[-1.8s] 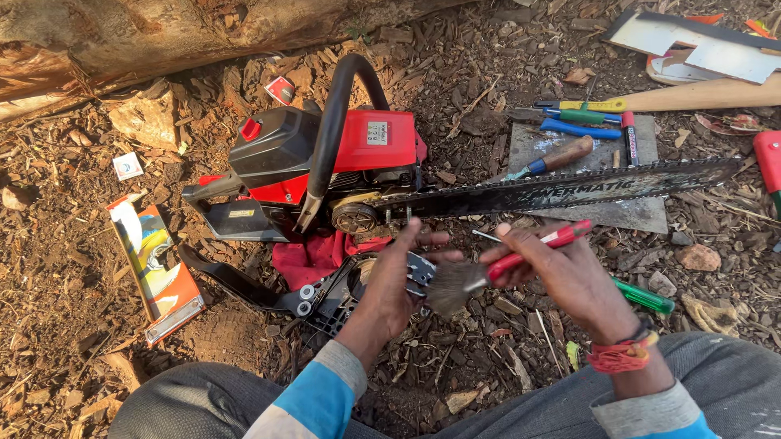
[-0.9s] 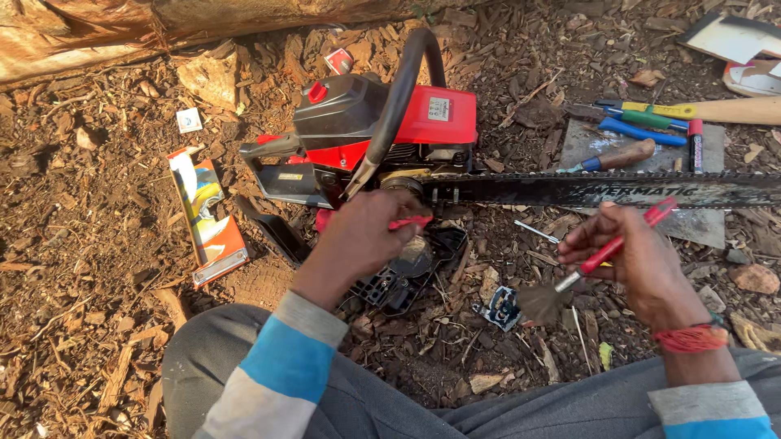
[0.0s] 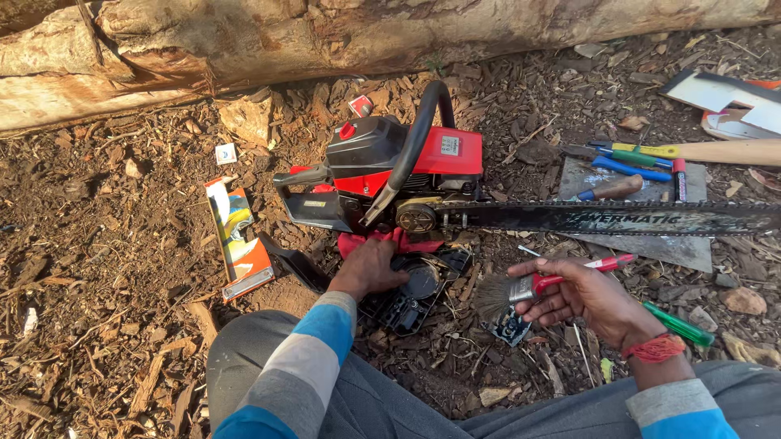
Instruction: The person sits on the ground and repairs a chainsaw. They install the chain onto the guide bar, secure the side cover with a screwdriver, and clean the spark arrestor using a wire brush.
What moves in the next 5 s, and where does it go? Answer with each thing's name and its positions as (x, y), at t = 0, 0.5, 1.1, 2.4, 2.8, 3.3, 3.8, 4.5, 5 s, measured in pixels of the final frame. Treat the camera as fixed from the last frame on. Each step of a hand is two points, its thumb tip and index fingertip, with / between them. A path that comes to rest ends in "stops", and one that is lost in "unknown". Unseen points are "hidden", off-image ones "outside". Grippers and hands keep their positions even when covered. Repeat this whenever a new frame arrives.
red-handled paintbrush: (543, 283) (558, 270) (567, 251) (581, 252) (537, 266) (492, 277) (464, 295) (456, 287) (454, 310)
black chainsaw side cover with brake lever: (405, 290) (404, 259) (414, 169) (434, 226) (441, 212) (445, 215) (431, 210) (432, 209) (429, 217)
left hand: (406, 276)/(388, 249) (397, 242)/(384, 212) (385, 149)/(370, 146) (437, 222)/(441, 181) (441, 224)/(449, 178) (439, 226)/(449, 178) (428, 217)/(431, 171) stops
right hand: (542, 259)/(514, 275) (568, 257)/(525, 256) (568, 229)/(542, 221) (559, 222)/(550, 211) (500, 248)/(497, 231) (479, 251)/(483, 235) (447, 282)/(450, 259) (443, 279)/(445, 254) (432, 295)/(431, 278)

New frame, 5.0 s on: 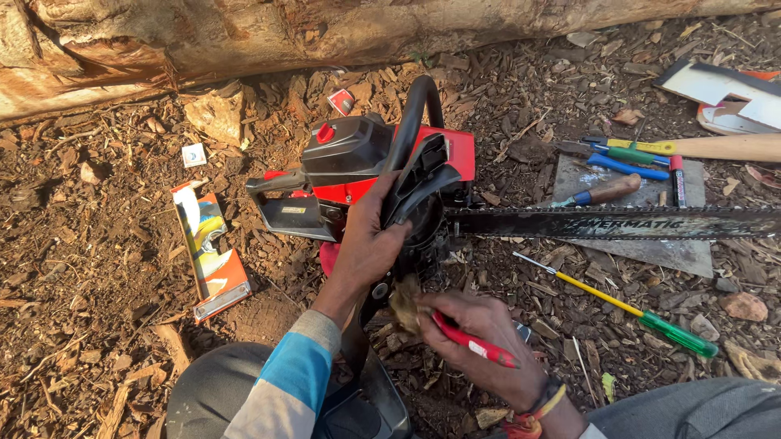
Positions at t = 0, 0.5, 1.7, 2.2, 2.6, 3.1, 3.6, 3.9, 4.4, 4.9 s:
red-handled paintbrush: (448, 329) (465, 324) (506, 270) (505, 274) (513, 263) (515, 266) (526, 270) (520, 269) (517, 258) (526, 265)
black chainsaw side cover with brake lever: (417, 226) (420, 224) (410, 229) (416, 224) (420, 228) (423, 227) (426, 229) (427, 236) (440, 227) (443, 228)
left hand: (410, 221)/(411, 170) (410, 223)/(410, 167) (402, 225)/(401, 163) (406, 226)/(407, 167) (407, 229)/(410, 170) (411, 233)/(415, 173) (411, 236)/(412, 175) (418, 241)/(423, 180) (458, 231)/(452, 180) (459, 230)/(448, 177)
right hand: (423, 313)/(421, 293) (429, 311)/(425, 293) (478, 268)/(478, 241) (478, 265)/(476, 246) (493, 244)/(489, 229) (484, 261)/(479, 243) (495, 252)/(492, 235) (489, 259)/(488, 245) (478, 238)/(471, 235) (487, 251)/(492, 231)

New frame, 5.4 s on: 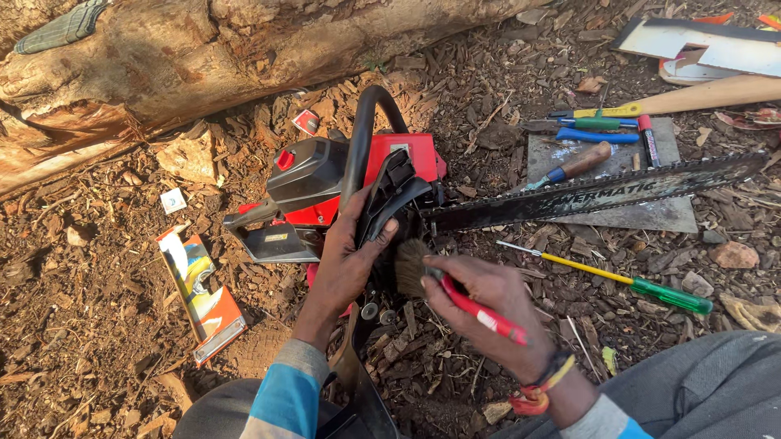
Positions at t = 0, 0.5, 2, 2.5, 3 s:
red-handled paintbrush: (451, 293) (443, 312) (512, 270) (591, 252) (619, 268)
left hand: (395, 224)/(380, 184) (390, 222)/(373, 181) (375, 235)/(362, 178) (374, 240)/(367, 183) (382, 239)/(377, 187)
right hand: (436, 287)/(437, 264) (424, 303)/(426, 292) (482, 254)/(479, 243) (558, 231)/(577, 266) (501, 252)/(506, 241)

